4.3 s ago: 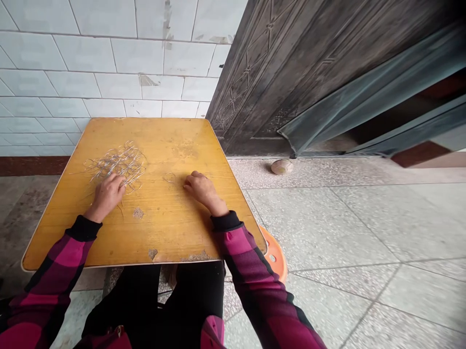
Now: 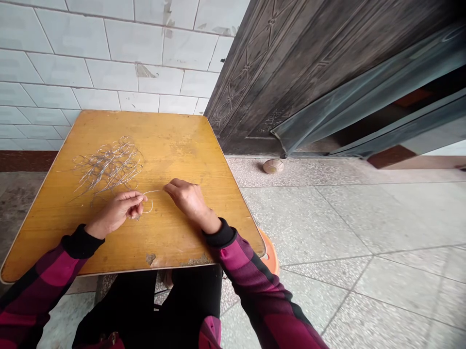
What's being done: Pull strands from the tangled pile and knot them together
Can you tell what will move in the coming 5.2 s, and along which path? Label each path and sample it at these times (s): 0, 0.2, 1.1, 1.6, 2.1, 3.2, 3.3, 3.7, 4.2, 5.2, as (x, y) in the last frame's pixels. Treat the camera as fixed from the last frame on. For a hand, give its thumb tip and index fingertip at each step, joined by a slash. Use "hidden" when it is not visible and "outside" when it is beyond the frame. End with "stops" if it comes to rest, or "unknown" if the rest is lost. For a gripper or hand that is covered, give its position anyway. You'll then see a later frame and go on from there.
thin silver wire strand: (147, 194) (146, 193) (140, 193) (137, 193) (133, 188) (129, 178) (131, 178) (148, 200) (149, 198) (146, 202)
left hand: (144, 197)/(145, 203) (146, 200)/(145, 204) (142, 197)/(141, 199) (140, 195)/(138, 196) (137, 191)/(134, 192) (133, 187)/(132, 186) (134, 187)/(133, 188) (147, 199)/(146, 206) (148, 200)/(147, 207) (147, 203)/(143, 210)
right hand: (170, 189)/(165, 191) (170, 187)/(166, 190) (149, 208)/(148, 209) (147, 211)/(148, 212) (148, 210)/(151, 215) (165, 202)/(167, 207) (165, 202)/(167, 206) (160, 190)/(157, 188) (161, 189)/(160, 190) (160, 196)/(155, 194)

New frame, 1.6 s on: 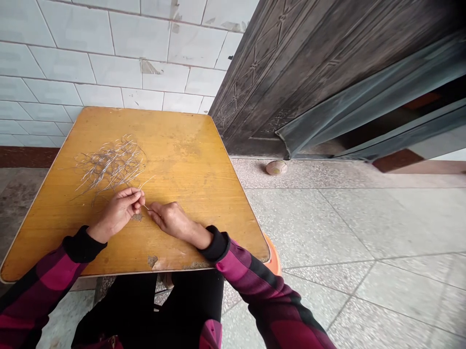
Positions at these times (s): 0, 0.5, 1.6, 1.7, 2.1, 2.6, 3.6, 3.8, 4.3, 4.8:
thin silver wire strand: (140, 193) (136, 188) (132, 178) (133, 178) (151, 201) (152, 199) (149, 203) (148, 202) (151, 205) (151, 194)
left hand: (143, 195)/(141, 197) (140, 192)/(137, 192) (136, 187)/(135, 186) (137, 188)/(136, 188) (150, 200)/(149, 208) (151, 201)/(150, 208) (150, 204)/(145, 212) (149, 203)/(145, 210) (151, 205)/(144, 214) (149, 202)/(145, 209)
right hand: (149, 212)/(150, 212) (151, 212)/(153, 216) (169, 203)/(170, 208) (168, 204)/(170, 208) (164, 191)/(160, 189) (165, 190)/(163, 191) (164, 197)/(158, 195) (166, 197)/(159, 194) (161, 203)/(156, 203) (174, 191)/(169, 190)

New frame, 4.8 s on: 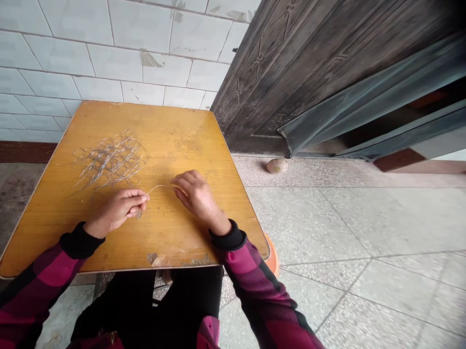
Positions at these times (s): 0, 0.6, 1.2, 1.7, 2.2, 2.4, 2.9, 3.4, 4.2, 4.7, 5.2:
thin silver wire strand: (151, 191) (157, 200) (156, 201) (155, 198) (152, 198) (152, 196) (153, 198) (153, 204) (158, 204) (157, 212) (154, 213)
left hand: (149, 199)/(145, 205) (155, 204)/(151, 211) (152, 204)/(150, 212) (148, 199)/(149, 207) (143, 194)/(144, 199) (143, 192)/(142, 196) (145, 195)/(144, 200) (148, 202)/(150, 207) (153, 205)/(150, 211) (155, 212)/(152, 218) (155, 213)/(152, 218)
right hand: (174, 188)/(169, 187) (164, 198)/(159, 202) (160, 198)/(159, 201) (162, 200)/(159, 204) (160, 204)/(157, 206) (161, 204)/(158, 206) (163, 204)/(163, 208) (160, 211)/(162, 215) (171, 203)/(167, 205) (165, 212)/(160, 216) (160, 217)/(156, 220)

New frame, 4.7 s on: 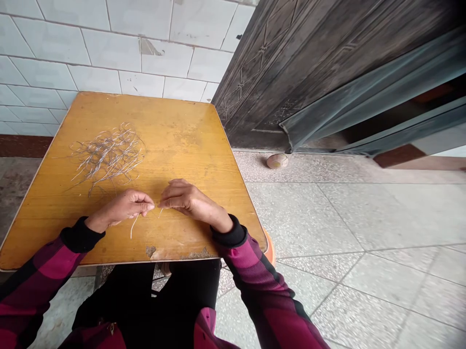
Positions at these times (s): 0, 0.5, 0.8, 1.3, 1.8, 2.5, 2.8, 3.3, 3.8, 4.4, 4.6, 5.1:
thin silver wire strand: (156, 206) (153, 206) (157, 202) (158, 202) (158, 206) (156, 199) (155, 198) (153, 196) (163, 188) (159, 197) (157, 196) (154, 196)
left hand: (154, 206)/(151, 212) (154, 207)/(151, 212) (154, 206)/(153, 211) (155, 204)/(152, 211) (158, 210)/(149, 220) (155, 203)/(152, 212) (154, 200)/(150, 210) (152, 197)/(148, 206) (145, 186)/(147, 192) (153, 198)/(153, 203) (155, 200)/(150, 208) (153, 196)/(149, 203)
right hand: (164, 206)/(159, 210) (159, 211)/(154, 214) (166, 199)/(162, 202) (166, 198)/(163, 201) (161, 202)/(159, 205) (159, 197)/(162, 200) (158, 196)/(160, 200) (155, 197)/(156, 201) (168, 188)/(170, 192) (164, 195)/(165, 197) (160, 198)/(160, 198) (157, 191)/(155, 191)

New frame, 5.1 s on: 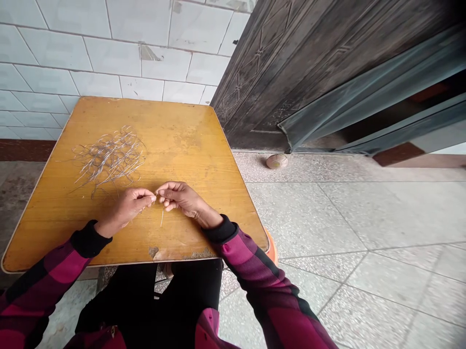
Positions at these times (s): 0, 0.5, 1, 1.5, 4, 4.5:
thin silver wire strand: (157, 197) (158, 195) (159, 198) (163, 200) (185, 171) (191, 172)
left hand: (155, 198)/(151, 204) (147, 186)/(148, 193) (153, 189)/(157, 196) (156, 191)/(159, 197) (102, 192)/(99, 198) (138, 199)/(135, 203)
right hand: (159, 192)/(157, 193) (165, 191)/(165, 193) (163, 195)/(162, 199) (166, 196)/(166, 199) (182, 178)/(179, 176) (172, 185)/(170, 187)

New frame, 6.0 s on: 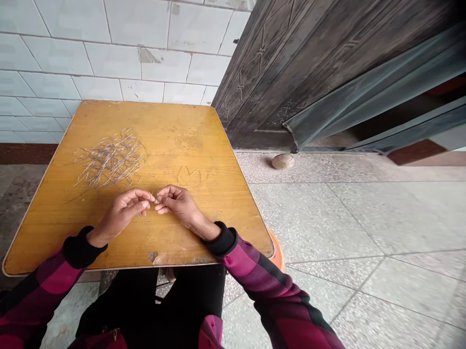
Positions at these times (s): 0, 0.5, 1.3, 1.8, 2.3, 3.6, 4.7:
thin silver wire strand: (154, 200) (145, 192) (152, 198) (154, 194) (157, 198) (157, 206) (157, 209)
left hand: (149, 203)/(153, 201) (146, 194)/(146, 201) (151, 201)/(150, 205) (149, 202)/(147, 209) (151, 206)/(152, 209) (154, 206)/(149, 216) (154, 209)/(152, 216)
right hand: (157, 197)/(158, 196) (164, 188)/(166, 187) (159, 200)/(157, 197) (161, 194)/(161, 197) (163, 197)/(163, 199) (165, 205)/(163, 210) (162, 208)/(159, 211)

